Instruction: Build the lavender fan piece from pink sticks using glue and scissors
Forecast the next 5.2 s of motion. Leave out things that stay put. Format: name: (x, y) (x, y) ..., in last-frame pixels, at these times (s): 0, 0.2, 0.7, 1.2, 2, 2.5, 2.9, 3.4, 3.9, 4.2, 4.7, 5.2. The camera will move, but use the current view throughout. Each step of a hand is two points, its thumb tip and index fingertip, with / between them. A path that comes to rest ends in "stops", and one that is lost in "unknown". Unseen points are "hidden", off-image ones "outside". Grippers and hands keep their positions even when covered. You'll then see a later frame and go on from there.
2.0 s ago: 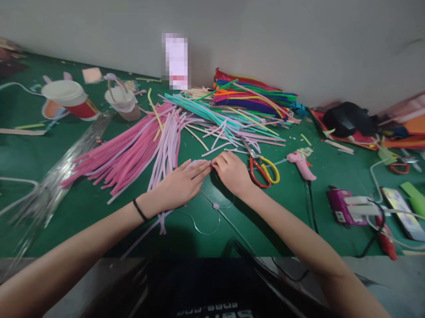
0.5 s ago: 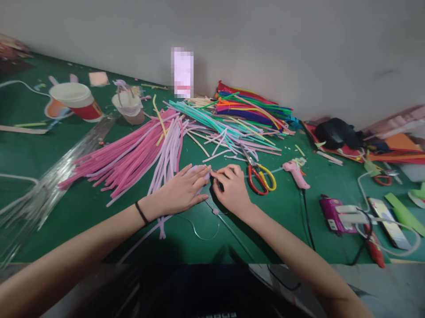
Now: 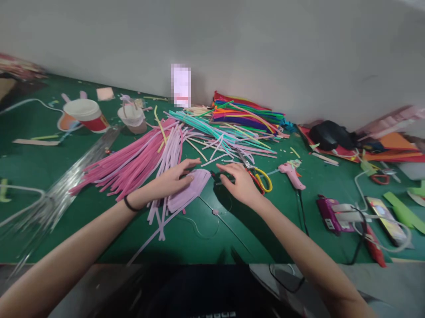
lavender pipe-cleaner fan piece: (190, 190) (189, 189) (191, 200) (188, 203) (190, 201) (190, 201) (193, 193) (213, 147) (225, 139) (224, 139) (238, 166) (213, 142)
left hand: (195, 176)/(201, 162) (199, 180)/(197, 162) (201, 184)/(199, 175) (203, 174)/(196, 169) (202, 169)/(200, 170) (204, 175)/(202, 174) (194, 156)/(200, 165) (167, 133)/(189, 140) (185, 178)/(197, 165) (214, 170)/(222, 151) (220, 171)/(219, 152) (193, 144)/(186, 136)
right hand: (221, 177)/(216, 169) (217, 183)/(217, 178) (207, 184)/(211, 178) (201, 177)/(205, 180) (206, 170)/(207, 175) (208, 178)/(209, 179) (210, 170)/(211, 172) (240, 149)/(241, 152) (255, 150)/(252, 153) (234, 155)/(232, 156) (212, 162)/(209, 166) (227, 175)/(221, 159)

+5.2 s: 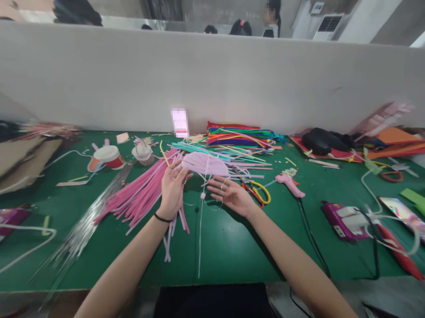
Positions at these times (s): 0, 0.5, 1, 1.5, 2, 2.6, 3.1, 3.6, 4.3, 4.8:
lavender pipe-cleaner fan piece: (206, 165) (215, 169) (213, 171) (204, 166) (206, 166) (205, 168) (205, 168) (205, 168) (194, 152) (198, 175)
left hand: (189, 170)/(184, 164) (199, 175)/(195, 177) (202, 176)/(199, 175) (192, 171)/(189, 171) (193, 173)/(191, 174) (191, 174)/(190, 170) (198, 177)/(193, 170) (197, 174)/(194, 173) (189, 160)/(195, 161) (213, 154)/(212, 151)
right hand: (222, 192)/(216, 179) (216, 184)/(218, 182) (222, 179)/(220, 181) (220, 180)/(216, 179) (230, 174)/(230, 173) (228, 176)/(227, 174) (227, 176)/(226, 175) (225, 179)/(226, 172) (205, 163)/(205, 155) (223, 159)/(211, 169)

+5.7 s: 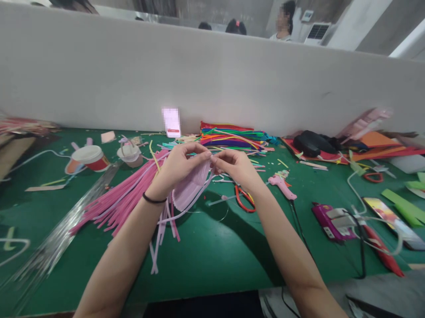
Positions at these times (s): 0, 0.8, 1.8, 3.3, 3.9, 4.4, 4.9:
lavender pipe-cleaner fan piece: (191, 185) (194, 186) (197, 191) (198, 191) (196, 204) (196, 205) (190, 205)
pink hot glue gun: (282, 185) (282, 185) (282, 185) (282, 185) (282, 185) (281, 181) (292, 176)
left hand: (212, 153)/(210, 156) (212, 157)/(211, 162) (213, 162)/(211, 167) (207, 180)/(208, 179) (211, 196)/(208, 192) (210, 195)/(206, 192) (205, 192)/(202, 190)
right hand: (210, 159)/(212, 163) (212, 159)/(215, 161) (214, 158)/(214, 164) (224, 178)/(222, 179) (251, 180)/(249, 174) (284, 189)/(286, 185) (292, 182)/(301, 175)

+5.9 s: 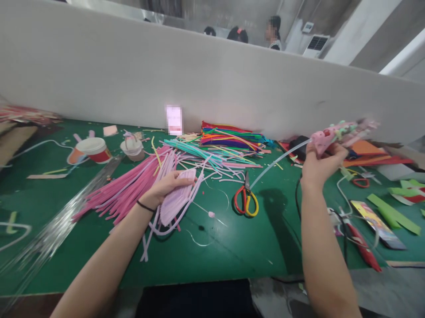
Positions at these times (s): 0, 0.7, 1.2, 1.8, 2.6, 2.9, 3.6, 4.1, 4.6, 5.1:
lavender pipe-cleaner fan piece: (178, 197) (188, 206) (196, 209) (195, 210) (191, 209) (189, 207) (191, 210) stops
pink hot glue gun: (325, 139) (240, 169) (231, 175) (232, 176) (241, 172) (245, 172) (238, 179) stops
left hand: (195, 182)/(195, 180) (206, 188)/(204, 192) (211, 188)/(208, 195) (211, 188)/(207, 195) (210, 194)/(206, 193) (208, 191)/(205, 191) (212, 194)/(210, 195) stops
right hand: (308, 146)/(324, 146) (226, 174)/(230, 178) (214, 184)/(224, 186) (215, 186)/(224, 187) (234, 173)/(229, 179) (244, 172)/(238, 182) (229, 190)/(234, 190) (232, 193)/(236, 192) stops

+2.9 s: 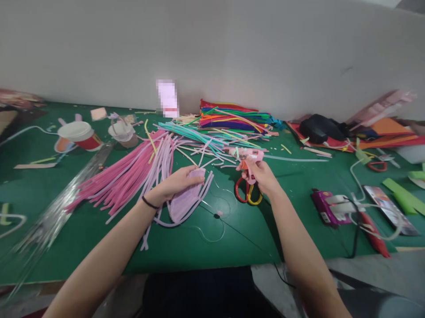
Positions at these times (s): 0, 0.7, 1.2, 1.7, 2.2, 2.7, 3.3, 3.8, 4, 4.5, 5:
pink hot glue gun: (250, 158) (241, 166) (240, 168) (239, 167) (240, 168) (239, 167) (239, 167) (240, 167) (240, 167) (239, 168) (247, 159)
left hand: (207, 179)/(204, 179) (212, 183)/(210, 183) (212, 183)/(210, 186) stops
right hand: (248, 157)/(240, 168) (230, 178)/(236, 177) (234, 180)/(238, 179) (234, 181)/(238, 180) (235, 181)/(239, 180) (235, 181)/(240, 180) (236, 182)/(240, 180) (236, 182)/(240, 181) (236, 182)/(241, 181) (236, 183)/(240, 181) (238, 168)/(241, 173)

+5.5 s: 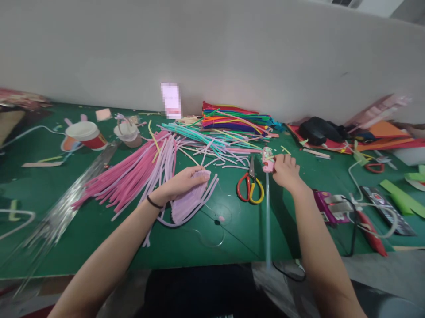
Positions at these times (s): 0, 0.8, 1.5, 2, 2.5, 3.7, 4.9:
left hand: (211, 178)/(207, 181) (212, 178)/(208, 182) (212, 179)/(210, 183) (213, 179)/(211, 184) (213, 181)/(211, 186) (212, 181)/(207, 181) (214, 186)/(212, 182)
right hand: (276, 169)/(275, 160) (215, 175)/(217, 184) (213, 174)/(215, 185) (214, 174)/(213, 184) (212, 178)/(213, 184) (202, 196)/(206, 197) (212, 172)/(213, 181)

